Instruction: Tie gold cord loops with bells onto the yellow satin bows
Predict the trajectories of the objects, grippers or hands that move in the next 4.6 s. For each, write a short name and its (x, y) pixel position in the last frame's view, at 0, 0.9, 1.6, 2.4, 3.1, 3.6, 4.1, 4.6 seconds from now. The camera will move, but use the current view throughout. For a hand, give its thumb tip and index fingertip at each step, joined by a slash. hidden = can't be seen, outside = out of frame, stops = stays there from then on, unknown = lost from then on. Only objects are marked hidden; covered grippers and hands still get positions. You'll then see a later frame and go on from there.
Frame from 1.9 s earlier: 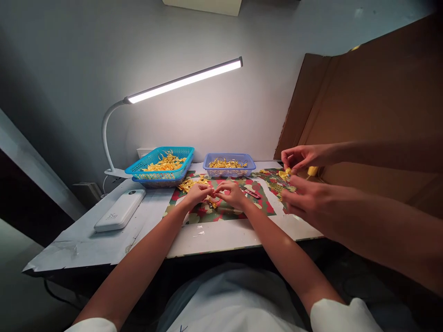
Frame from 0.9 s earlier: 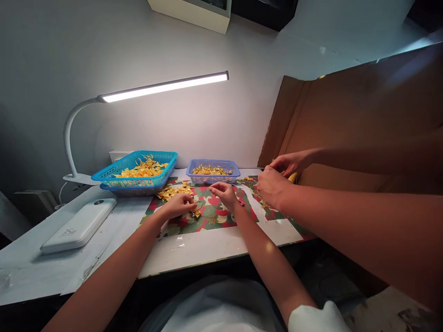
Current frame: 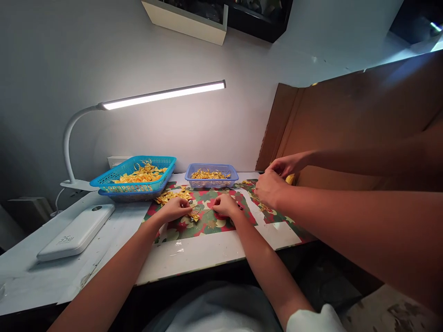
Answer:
left hand: (193, 210)/(187, 215) (193, 208)/(188, 213) (193, 209)/(190, 209) (200, 211)/(196, 206) (200, 211)/(197, 205) (199, 212)/(197, 208) (199, 213)/(197, 208) (199, 213)/(194, 206)
right hand: (215, 208)/(216, 210) (195, 215)/(196, 217) (198, 208)/(198, 209) (199, 205)/(199, 208) (199, 205)/(199, 208) (202, 202)/(203, 205) (204, 201)/(204, 204) (198, 208)/(198, 207)

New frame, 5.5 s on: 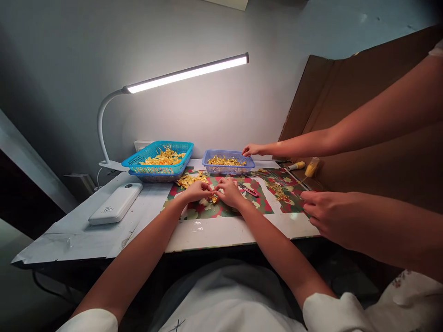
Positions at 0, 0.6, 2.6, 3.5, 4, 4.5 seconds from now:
yellow satin bow with gold cord: (214, 198) (214, 200) (219, 202) stops
red thread snips: (251, 192) (251, 192) (240, 182) (231, 198) stops
left hand: (215, 194)/(211, 197) (214, 195)/(211, 199) (217, 199)/(218, 199) (220, 202)/(224, 198) (221, 201)/(224, 195) (223, 201)/(225, 193)
right hand: (213, 192)/(215, 194) (216, 190)/(216, 191) (239, 182)/(234, 187) (231, 199)/(238, 207) stops

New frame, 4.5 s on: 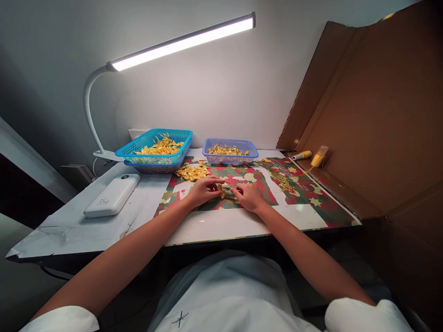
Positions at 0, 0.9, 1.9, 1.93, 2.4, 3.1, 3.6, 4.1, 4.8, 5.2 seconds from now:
yellow satin bow with gold cord: (224, 194) (226, 194) (222, 195) (221, 195) (225, 187) (225, 185) stops
red thread snips: (232, 188) (232, 189) (247, 179) (247, 180) (257, 187) stops
left hand: (225, 192)/(226, 184) (226, 195)/(230, 183) (221, 194)/(221, 172) (220, 194)/(221, 172) (223, 190)/(218, 177) (223, 191)/(218, 188) stops
right hand: (232, 188)/(237, 196) (233, 187)/(243, 197) (247, 180)/(249, 182) (248, 181)/(249, 183) (225, 179)/(229, 191) (227, 184)/(228, 189) (228, 184)/(227, 190) (230, 188)/(229, 192) (228, 188)/(230, 194) (228, 184)/(232, 191)

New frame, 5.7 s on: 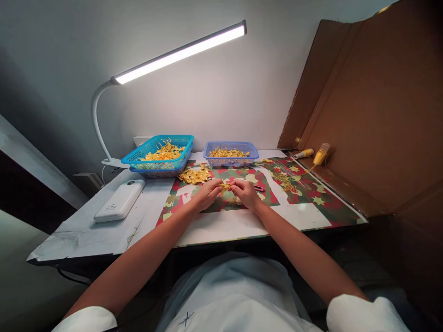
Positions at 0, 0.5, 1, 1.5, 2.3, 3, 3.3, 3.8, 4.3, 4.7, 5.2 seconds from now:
yellow satin bow with gold cord: (226, 185) (227, 185) (226, 186) (227, 186) (226, 188) (226, 187) (225, 187) (225, 186) (226, 188) (226, 198) (226, 224)
left hand: (222, 187)/(220, 192) (225, 187)/(220, 193) (224, 185)/(220, 192) (223, 188)/(219, 193) (225, 186)/(219, 193) (224, 186)/(220, 195) (224, 187)/(221, 194) (222, 189)/(220, 187) (226, 190)/(224, 191) (224, 197)/(222, 202) (222, 220)/(224, 230)
right hand: (233, 187)/(231, 193) (228, 187)/(233, 194) (228, 186)/(232, 193) (229, 187)/(235, 193) (228, 187)/(233, 194) (232, 186)/(235, 191) (229, 187)/(234, 195) (230, 185)/(234, 195) (228, 187)/(233, 197) (231, 193)/(233, 203) (235, 216)/(237, 231)

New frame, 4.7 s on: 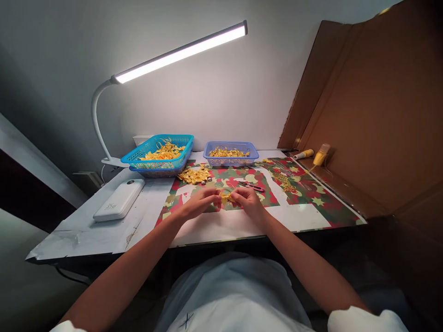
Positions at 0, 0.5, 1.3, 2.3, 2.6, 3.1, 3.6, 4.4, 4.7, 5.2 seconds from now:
yellow satin bow with gold cord: (226, 198) (226, 224) (225, 222) hidden hidden hidden hidden hidden hidden hidden
left hand: (224, 197)/(222, 203) (222, 220)/(224, 231) (222, 217)/(221, 229) (203, 177)/(207, 172) (206, 185)/(209, 177) (208, 183)/(209, 178) (214, 187)/(212, 188) (219, 182)/(224, 173) (224, 177)/(221, 184) (220, 178)/(213, 184)
right hand: (231, 194)/(233, 203) (234, 216)/(236, 231) (233, 215)/(234, 228) (257, 155)/(254, 154) (234, 175)/(229, 175) (211, 181)/(212, 179) (228, 178)/(226, 179) (218, 178)/(218, 180) (221, 174)/(222, 176) (240, 170)/(240, 168)

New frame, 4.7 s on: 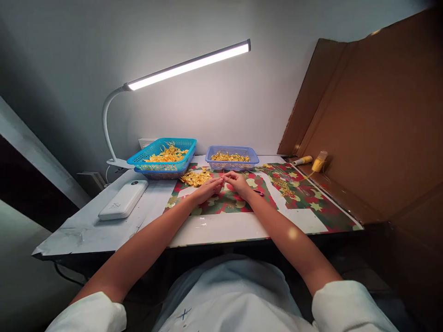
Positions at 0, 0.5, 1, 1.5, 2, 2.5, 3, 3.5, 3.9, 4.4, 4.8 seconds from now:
left hand: (225, 180)/(222, 187) (221, 181)/(214, 187) (220, 179)/(216, 186) (223, 181)/(223, 184) (224, 183)/(223, 186) (220, 182)/(219, 186) (220, 182)/(216, 188) (221, 183)/(219, 185) (220, 182)/(216, 184) (219, 178)/(219, 180) (215, 178)/(218, 176)
right hand: (222, 177)/(223, 180) (241, 174)/(241, 172) (226, 181)/(226, 183) (224, 182)/(224, 186) (223, 183)/(224, 182) (222, 185)/(226, 186) (225, 182)/(227, 184) (222, 181)/(225, 184) (221, 184)/(222, 185) (225, 183)/(225, 186) (224, 189)/(224, 191)

